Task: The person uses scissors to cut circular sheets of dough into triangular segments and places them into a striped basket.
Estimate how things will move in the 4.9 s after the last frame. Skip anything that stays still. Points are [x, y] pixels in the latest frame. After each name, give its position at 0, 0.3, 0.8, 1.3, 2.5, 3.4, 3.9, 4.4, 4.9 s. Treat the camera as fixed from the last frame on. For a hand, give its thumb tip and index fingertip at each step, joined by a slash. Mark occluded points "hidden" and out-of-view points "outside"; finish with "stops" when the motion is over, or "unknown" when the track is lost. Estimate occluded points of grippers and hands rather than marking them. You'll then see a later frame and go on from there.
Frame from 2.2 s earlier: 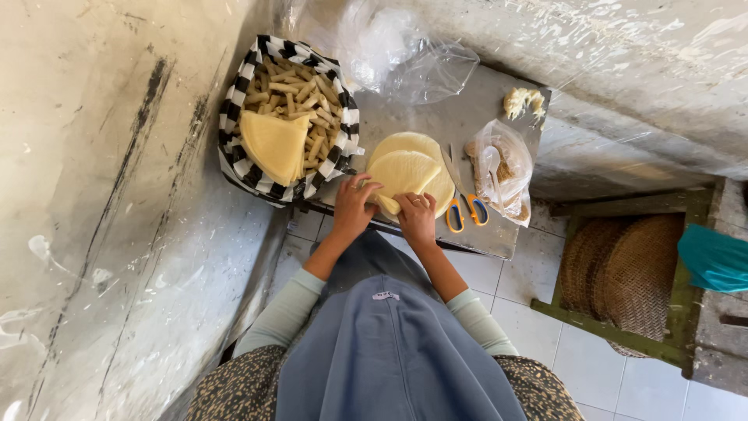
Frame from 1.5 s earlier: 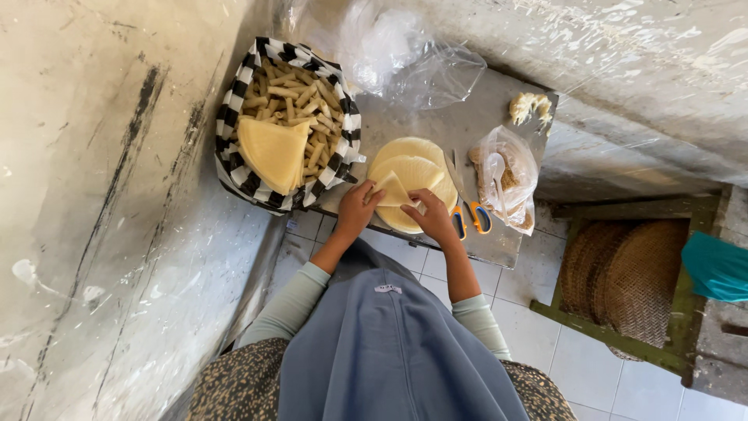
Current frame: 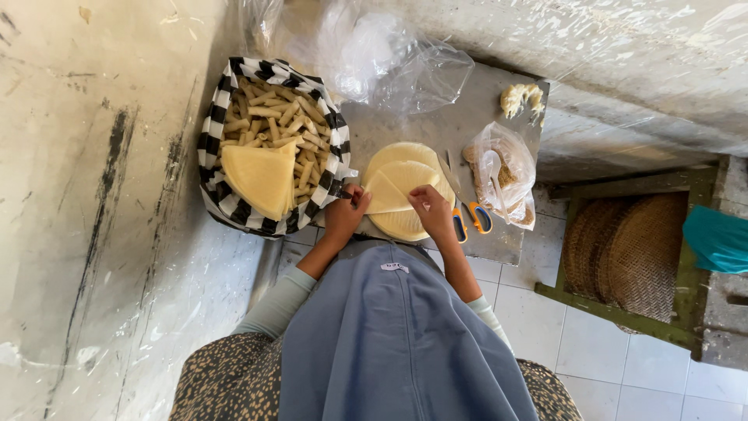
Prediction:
half-round stack of dough sheets: [397, 187] [399, 186] [402, 184] [398, 183] [402, 184] [405, 183] [423, 188] [454, 181] [416, 157]
left hand: [369, 196]/[360, 196] [369, 192]/[361, 193] [371, 189]/[362, 184] [364, 181]/[368, 169] [388, 185]/[373, 172] [390, 183]/[387, 173] [407, 189]/[412, 180] [439, 197]/[448, 182] [415, 174]/[417, 163]
right hand: [410, 197]/[413, 193] [410, 201]/[417, 194] [408, 200]/[415, 197] [407, 198]/[412, 198] [405, 199]/[410, 199] [419, 176]/[417, 148] [432, 167]/[432, 161] [474, 127]/[471, 103] [420, 203]/[457, 163]

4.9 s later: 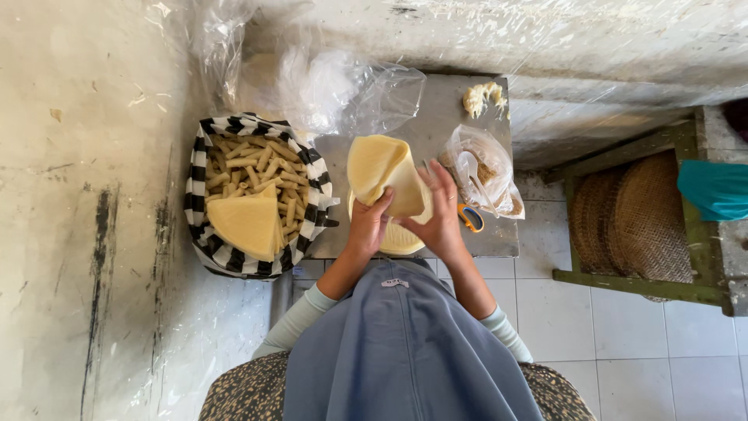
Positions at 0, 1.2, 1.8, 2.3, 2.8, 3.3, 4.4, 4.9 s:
half-round stack of dough sheets: [385, 175] [375, 185] [382, 181] [385, 181] [390, 195] [388, 203] [382, 206] [381, 211]
left hand: [389, 191]/[389, 180] [372, 197]/[385, 187] [374, 198]/[396, 186] [374, 190]/[389, 182] [355, 190]/[366, 186] [364, 201]/[365, 195] [354, 216]/[365, 201] [357, 225]/[366, 219]
right hand: [397, 219]/[422, 174] [386, 210]/[398, 180] [386, 205]/[409, 173] [385, 223]/[412, 167] [415, 205]/[423, 180] [418, 211]/[425, 194] [397, 223]/[393, 208] [392, 232]/[387, 223]

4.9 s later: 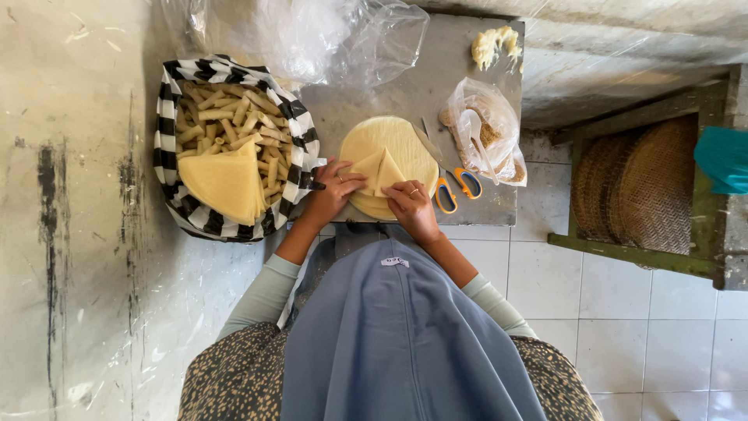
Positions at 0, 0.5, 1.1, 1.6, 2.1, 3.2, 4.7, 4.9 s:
left hand: [353, 190]/[362, 184] [356, 193]/[364, 187] [360, 193]/[365, 187] [360, 175]/[360, 168] [358, 158]/[344, 143] [362, 168]/[362, 158] [376, 194]/[380, 190] [372, 194]/[372, 188]
right hand: [390, 199]/[385, 189] [388, 201]/[383, 190] [389, 200]/[383, 194] [429, 166]/[431, 162] [424, 167]/[433, 155] [427, 158]/[432, 155] [446, 197]/[463, 177] [441, 196]/[463, 179]

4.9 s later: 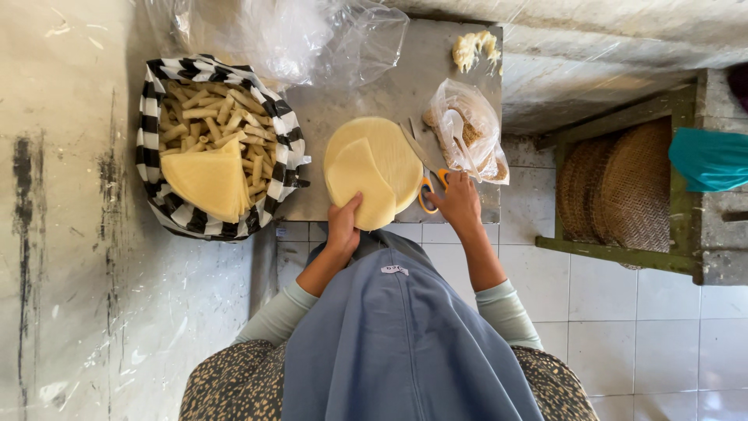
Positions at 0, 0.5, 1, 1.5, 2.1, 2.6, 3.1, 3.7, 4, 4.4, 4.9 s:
orange-handled scissors: [429, 168] [453, 185] [431, 213] [418, 211] [418, 229] [401, 239] [383, 232] [382, 231] stops
half-round stack of dough sheets: [362, 182] [383, 161] [377, 175] [369, 182] [366, 173] [367, 176] stops
left hand: [358, 194]/[358, 189] [380, 161]/[384, 150] [367, 163]/[366, 166] [349, 196]/[352, 189] [350, 190]/[346, 178] [351, 194]/[350, 185] [342, 202]/[344, 193] [349, 199]/[347, 189] stops
right hand: [426, 194]/[447, 177] [463, 206]/[451, 208] [438, 239]/[426, 235] [421, 236]/[413, 235] [441, 245]/[419, 258] [417, 242]/[415, 271] [394, 238]/[393, 269] [394, 241]/[396, 262] [394, 240]/[400, 263] [396, 242]/[402, 259] [399, 240]/[408, 253]

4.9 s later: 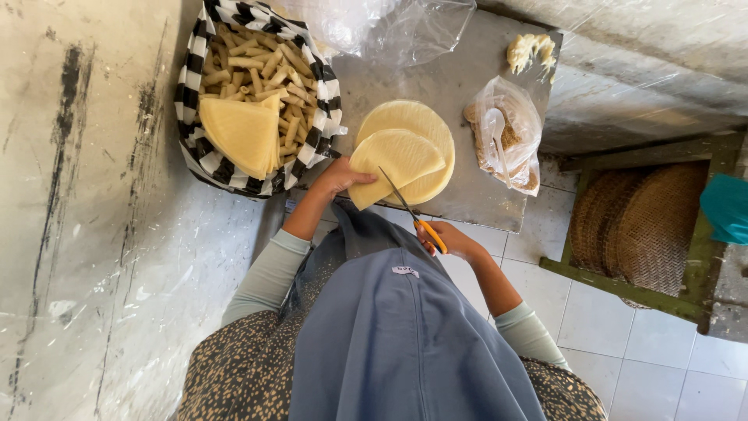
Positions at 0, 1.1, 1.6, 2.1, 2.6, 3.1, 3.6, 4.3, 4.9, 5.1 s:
orange-handled scissors: [409, 210] [409, 206] [410, 204] [405, 199] [400, 194] [405, 197] [397, 191] [395, 192] [406, 194] [403, 193]
triangular wedge of dough sheets: hidden hidden hidden hidden hidden hidden hidden hidden [340, 180] [270, 144]
left hand: [374, 179]/[375, 169] [379, 181]/[366, 153] [372, 169]/[372, 169] [369, 164]/[371, 161] [371, 165]/[374, 163] [365, 163]/[370, 160] [366, 162]/[370, 165] [364, 161]/[369, 161] [325, 175]/[323, 153] [263, 142]/[238, 118]
right hand: [417, 227]/[423, 242] [416, 225]/[427, 236] [416, 222]/[428, 235] [411, 215]/[420, 227] [406, 210]/[416, 225] [415, 209]/[421, 230] [402, 200]/[410, 220] [398, 200]/[411, 220] [417, 209]/[411, 227] [415, 212]/[407, 228]

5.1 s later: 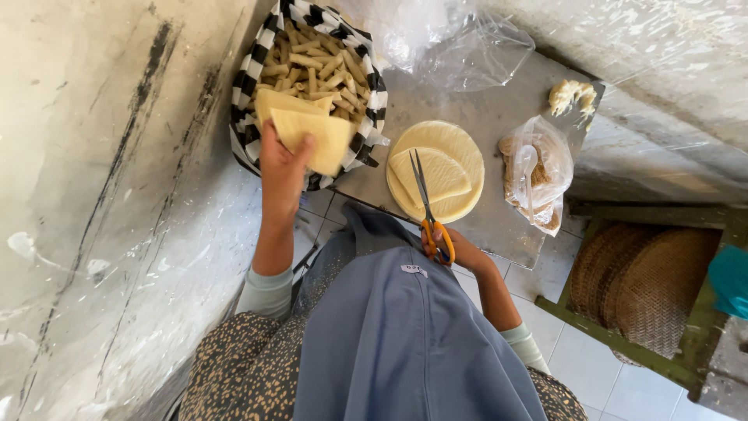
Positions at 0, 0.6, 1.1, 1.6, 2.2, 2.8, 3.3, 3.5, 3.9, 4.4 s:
orange-handled scissors: [427, 208] [438, 208] [464, 213] [472, 216] [463, 232] [450, 239] [449, 233] [445, 233] [446, 235] [462, 220]
half-round stack of dough sheets: [430, 175] [430, 175] [437, 178] [439, 183] [427, 177] [422, 171] [420, 175] [420, 176] [420, 177] [443, 154]
triangular wedge of dough sheets: [316, 139] [291, 135] [289, 120] stops
left hand: [309, 136]/[290, 110] [289, 129]/[249, 104] [425, 165]/[429, 137] [420, 166]/[425, 155] [409, 171]/[408, 158] [411, 172]/[411, 158] [412, 176]/[412, 163] [412, 177]/[414, 164] [413, 178]/[416, 164] [437, 153]/[442, 141]
right hand: [435, 228]/[423, 242] [444, 226]/[430, 239] [466, 231]/[442, 238] [470, 233]/[447, 239] [466, 250]/[451, 261] [464, 253]/[453, 281] [456, 245]/[445, 268] [449, 248]/[446, 266] [447, 250]/[449, 266] [462, 240]/[461, 252]

